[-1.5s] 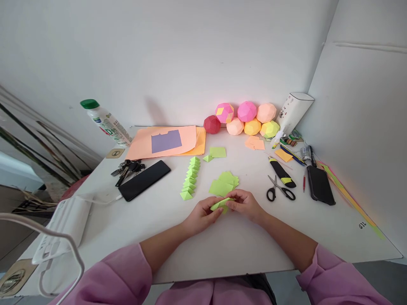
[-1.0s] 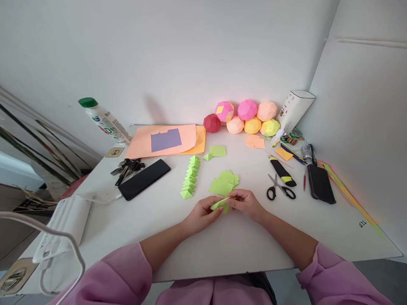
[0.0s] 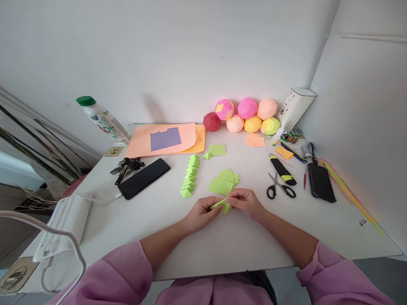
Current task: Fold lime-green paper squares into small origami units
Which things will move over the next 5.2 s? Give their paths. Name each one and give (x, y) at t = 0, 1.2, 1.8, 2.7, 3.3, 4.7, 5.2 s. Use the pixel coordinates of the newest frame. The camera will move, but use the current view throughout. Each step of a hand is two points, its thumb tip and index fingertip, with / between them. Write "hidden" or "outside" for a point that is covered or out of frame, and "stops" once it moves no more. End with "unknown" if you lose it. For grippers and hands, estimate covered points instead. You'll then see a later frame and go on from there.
left hand: (223, 206)/(229, 206) (223, 203)/(222, 201) (222, 200)/(218, 203) (222, 205)/(219, 208) (223, 204)/(220, 207) (219, 198)/(216, 193) (218, 203)/(216, 202)

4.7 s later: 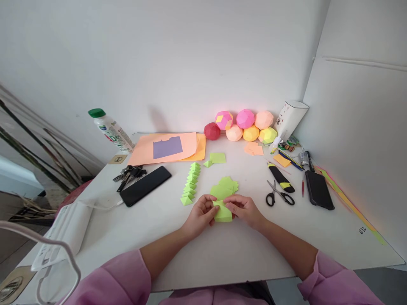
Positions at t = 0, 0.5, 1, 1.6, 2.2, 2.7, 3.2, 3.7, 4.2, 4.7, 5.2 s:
left hand: (219, 205)/(215, 201) (218, 210)/(216, 209) (218, 212)/(223, 198) (220, 211)/(227, 206) (221, 212)/(227, 210) (220, 213)/(226, 213) (220, 212)/(225, 212) (221, 212)/(225, 212) (221, 211)/(223, 209) (221, 210)/(220, 214) (218, 209)/(219, 216)
right hand: (226, 205)/(223, 204) (223, 211)/(225, 212) (226, 211)/(227, 211) (226, 210)/(229, 204) (226, 210)/(228, 207) (227, 210)/(229, 208) (227, 209)/(229, 207) (230, 202)/(228, 206) (225, 209)/(224, 210) (224, 211)/(224, 214) (224, 211)/(224, 215)

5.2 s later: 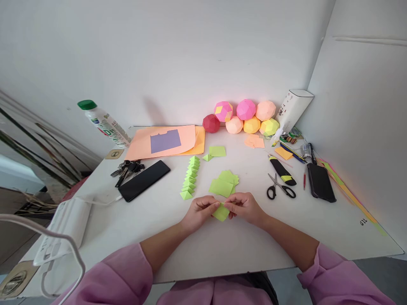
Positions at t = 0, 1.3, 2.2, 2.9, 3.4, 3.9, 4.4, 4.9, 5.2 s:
lime-green origami paper square: (221, 212) (222, 211) (221, 209) (222, 205) (223, 206) (221, 200) (222, 206) (220, 199) (219, 203)
left hand: (219, 203)/(220, 210) (221, 206)/(216, 209) (219, 202)/(220, 204) (219, 201)/(219, 195) (223, 208)/(224, 194) (219, 202)/(219, 191) (222, 208)/(220, 204) (217, 203)/(212, 198) (219, 207)/(222, 197)
right hand: (225, 205)/(225, 209) (229, 207)/(229, 209) (226, 203)/(223, 201) (227, 199)/(222, 194) (226, 203)/(234, 209) (225, 207)/(229, 208) stops

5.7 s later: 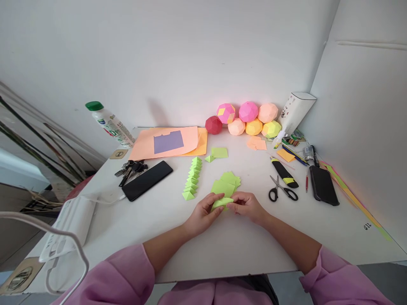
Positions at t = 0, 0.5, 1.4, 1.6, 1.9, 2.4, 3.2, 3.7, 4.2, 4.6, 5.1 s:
left hand: (222, 207)/(226, 195) (223, 207)/(227, 197) (223, 208)/(230, 203) (224, 208)/(230, 206) (225, 208)/(230, 209) (224, 208)/(228, 211) (224, 208)/(227, 211) (223, 206)/(225, 204) (223, 206)/(225, 208) (222, 205)/(226, 210) (221, 203)/(222, 211)
right hand: (228, 207)/(233, 209) (229, 205)/(234, 208) (229, 206)/(229, 203) (229, 206)/(230, 204) (229, 207)/(231, 205) (230, 206)/(233, 205) (233, 198)/(232, 204) (229, 201)/(229, 203) stops

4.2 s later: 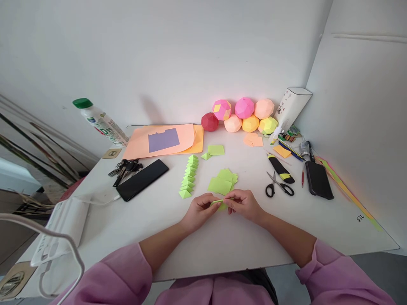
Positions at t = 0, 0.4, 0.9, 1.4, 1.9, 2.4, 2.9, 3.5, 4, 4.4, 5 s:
left hand: (220, 203)/(222, 205) (219, 202)/(223, 207) (218, 200)/(219, 208) (220, 206)/(217, 209) (221, 206)/(219, 209) (218, 200)/(214, 203) (219, 206)/(218, 208) (217, 197)/(216, 202) (223, 207)/(219, 204) (218, 202)/(222, 198) (221, 204)/(225, 196)
right hand: (225, 202)/(225, 204) (225, 201)/(225, 205) (226, 200)/(226, 204) (223, 206)/(225, 210) (225, 209)/(225, 210) (227, 201)/(230, 200) (223, 209)/(228, 213) (224, 202)/(229, 205) (223, 202)/(228, 204) (223, 206)/(231, 207) (224, 202)/(230, 203)

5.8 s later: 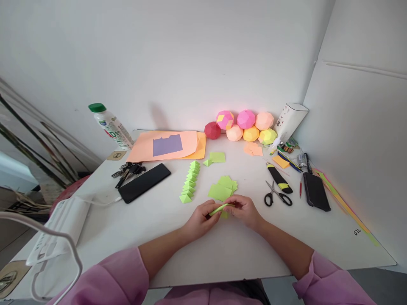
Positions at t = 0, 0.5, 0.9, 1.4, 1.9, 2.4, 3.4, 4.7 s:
lime-green origami paper square: (220, 210) (220, 212) (221, 209) (221, 211) (223, 213) (224, 214) (223, 219) (222, 209)
left hand: (221, 211)/(228, 208) (221, 213)/(227, 213) (221, 209)/(223, 208) (221, 209)/(220, 208) (220, 206)/(215, 211) (219, 207)/(216, 210) (221, 211)/(219, 214) (215, 202)/(213, 196)
right hand: (224, 208)/(224, 206) (224, 209)/(226, 209) (225, 206)/(228, 208) (224, 208)/(223, 208) (224, 207)/(224, 208) (225, 207)/(225, 210) (222, 212)/(223, 215) (227, 201)/(222, 200)

